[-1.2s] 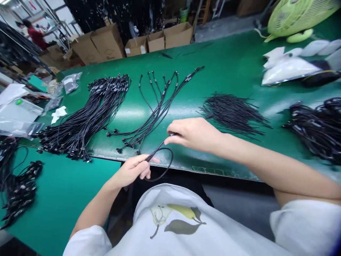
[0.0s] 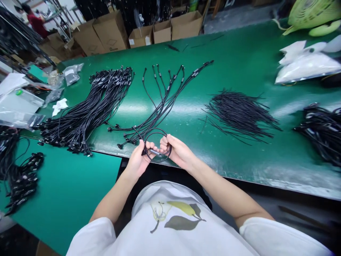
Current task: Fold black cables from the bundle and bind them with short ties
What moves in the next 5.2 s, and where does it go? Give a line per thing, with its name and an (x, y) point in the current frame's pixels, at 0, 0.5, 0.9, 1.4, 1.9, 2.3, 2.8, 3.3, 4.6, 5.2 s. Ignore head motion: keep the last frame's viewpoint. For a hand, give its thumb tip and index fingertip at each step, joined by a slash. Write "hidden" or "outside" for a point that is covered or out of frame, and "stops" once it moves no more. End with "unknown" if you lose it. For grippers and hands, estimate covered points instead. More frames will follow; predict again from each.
black cable: (157, 144) (157, 143) (157, 148) (162, 159) (164, 161) (166, 166) (173, 175) (154, 149) (178, 184) (183, 161)
left hand: (144, 139)/(150, 150) (150, 145)/(155, 156) (160, 155)/(162, 162) (169, 174)/(172, 161) (175, 176)/(171, 169) (169, 167)/(172, 171) (175, 170)/(179, 176) (146, 140)/(148, 143) (176, 187)/(174, 188) (182, 161)/(180, 166)
right hand: (166, 134)/(168, 143) (167, 135)/(167, 145) (151, 152)/(151, 141) (154, 153)/(152, 160) (151, 159)/(153, 156) (155, 153)/(160, 161) (162, 142)/(163, 148) (154, 156)/(153, 147) (179, 188)/(184, 194) (261, 110)/(257, 109)

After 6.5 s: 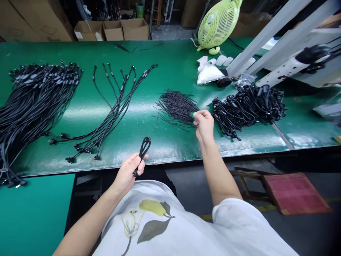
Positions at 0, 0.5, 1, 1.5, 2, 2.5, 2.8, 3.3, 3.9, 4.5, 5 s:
black cable: (142, 154) (142, 147) (133, 161) (129, 148) (120, 155) (127, 142) (128, 147) (139, 153) (142, 148) (153, 142) (269, 93)
short black twist tie: (192, 114) hidden hidden hidden hidden (128, 149) (127, 154) (138, 157) hidden hidden hidden
left hand: (143, 155)/(147, 156) (137, 155)/(142, 151) (135, 162)/(131, 166) (128, 149)/(134, 151) (111, 147)/(130, 156) (128, 155)/(130, 147) (127, 153)/(131, 147) (138, 157)/(142, 162) (141, 153)/(141, 165) (155, 144)/(154, 151) (149, 154)/(148, 152)
right hand: (190, 117)/(193, 118) (139, 161)/(138, 161) (135, 163)/(131, 160) (130, 154)/(134, 155) (126, 153)/(128, 157) (128, 147)/(132, 153) (129, 150)/(134, 159) (136, 141)/(132, 141) (147, 141)/(139, 141) (150, 145)/(143, 146) (259, 96)/(260, 96)

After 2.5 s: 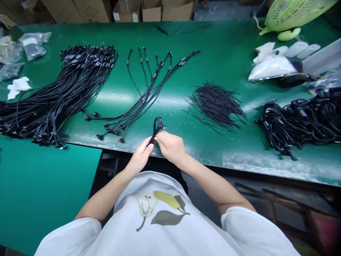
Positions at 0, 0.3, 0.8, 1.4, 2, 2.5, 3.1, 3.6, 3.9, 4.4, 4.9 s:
black cable: (155, 132) (156, 137) (168, 146) (171, 141) (182, 137) outside hidden hidden hidden hidden hidden
black cable: hidden hidden hidden hidden hidden hidden hidden (140, 101) (129, 97) (139, 80) (128, 119)
black cable: hidden hidden hidden hidden hidden hidden hidden hidden (159, 106) (191, 115) (191, 115)
short black twist tie: (156, 139) (154, 144) (166, 149) hidden hidden hidden hidden hidden hidden hidden hidden
left hand: (155, 145)/(156, 138) (155, 143)/(158, 138) (166, 150)/(169, 155) (168, 146)/(165, 158) (185, 140)/(181, 147) (174, 149)/(172, 147) (119, 122)/(118, 118) (116, 120)/(121, 120) (81, 133)/(87, 136) (77, 128)/(82, 133) (130, 138)/(135, 135)
right hand: (157, 137)/(159, 144) (158, 140)/(160, 150) (167, 133)/(162, 132) (180, 135)/(167, 133) (179, 140)/(170, 139) outside (261, 107)/(267, 86) (140, 105)/(134, 98) (169, 76)/(173, 74) (191, 34)/(185, 42) (142, 131)/(150, 129)

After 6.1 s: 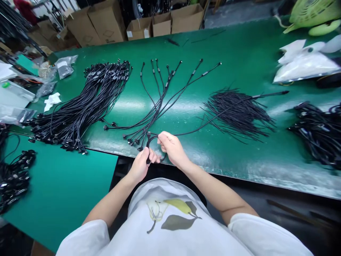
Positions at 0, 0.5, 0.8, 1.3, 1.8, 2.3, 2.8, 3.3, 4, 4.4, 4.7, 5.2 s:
black cable: (153, 142) (158, 162) (166, 178) (172, 161) (175, 173) (167, 135) (163, 131) (160, 135) (175, 144) (163, 139) (166, 142) (171, 155)
black cable: (208, 124) (208, 124) (208, 124) (208, 124) (208, 124) (205, 116) (187, 118) stops
short black twist tie: hidden hidden hidden hidden hidden hidden hidden hidden (217, 116) (169, 147) (162, 144) hidden
left hand: (147, 145)/(150, 158) (165, 176)/(163, 180) (165, 174)/(173, 184) (172, 164)/(172, 173) (169, 172)/(163, 177) (163, 139)/(162, 143) (159, 137)/(160, 138) (162, 140)/(162, 146) (177, 148)/(179, 145) (165, 143)/(170, 139) (167, 146)/(172, 142) (171, 154)/(169, 159)
right hand: (159, 133)/(160, 143) (152, 154)/(152, 155) (159, 151)/(158, 158) (170, 145)/(168, 145) (176, 173)/(175, 169) (215, 107)/(208, 107) (215, 101)/(209, 98) (249, 102)/(248, 101) (219, 120)/(215, 122) (174, 149)/(173, 152) (170, 149)/(169, 152) (169, 161)/(168, 157)

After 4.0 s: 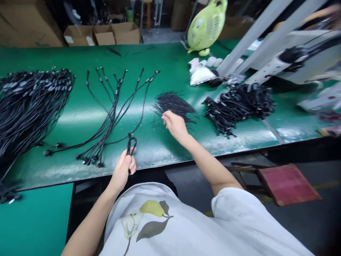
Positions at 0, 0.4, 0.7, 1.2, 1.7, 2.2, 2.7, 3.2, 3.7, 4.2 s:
black cable: (131, 149) (117, 148) (122, 150) (129, 161) (128, 162) (122, 155) (114, 145) (113, 170) (119, 158) (137, 150)
short black twist tie: (160, 116) (127, 154) (119, 153) hidden hidden hidden (114, 148) (115, 171) (120, 159) hidden
left hand: (132, 153)/(135, 149) (119, 152)/(125, 146) (122, 154)/(129, 148) (129, 160)/(130, 165) (130, 164)/(127, 169) (122, 157)/(120, 163) (111, 149)/(117, 145) (100, 157)/(117, 163) (116, 161)/(124, 154) (134, 156)/(137, 156)
right hand: (162, 119)/(161, 121) (132, 154)/(132, 157) (128, 156)/(128, 158) (128, 168)/(128, 164) (129, 166)/(134, 167) (121, 161)/(126, 163) (117, 148)/(121, 154) (123, 166)/(126, 170) (120, 159)/(126, 164) (134, 152)/(132, 155)

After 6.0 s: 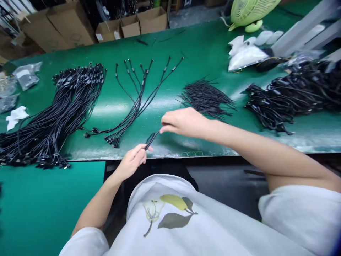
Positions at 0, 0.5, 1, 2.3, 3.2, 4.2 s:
black cable: (152, 138) (141, 155) (146, 144) (160, 180) (159, 143) (157, 153)
left hand: (144, 151)/(151, 152) (120, 143)/(127, 140) (140, 145)/(148, 155) (167, 174)/(162, 180) (166, 141)/(167, 145) (155, 155)/(154, 159)
right hand: (160, 131)/(165, 128) (158, 160)/(161, 160) (150, 132)/(153, 141) (166, 180)/(169, 178) (201, 112)/(198, 113) (156, 159)/(155, 158)

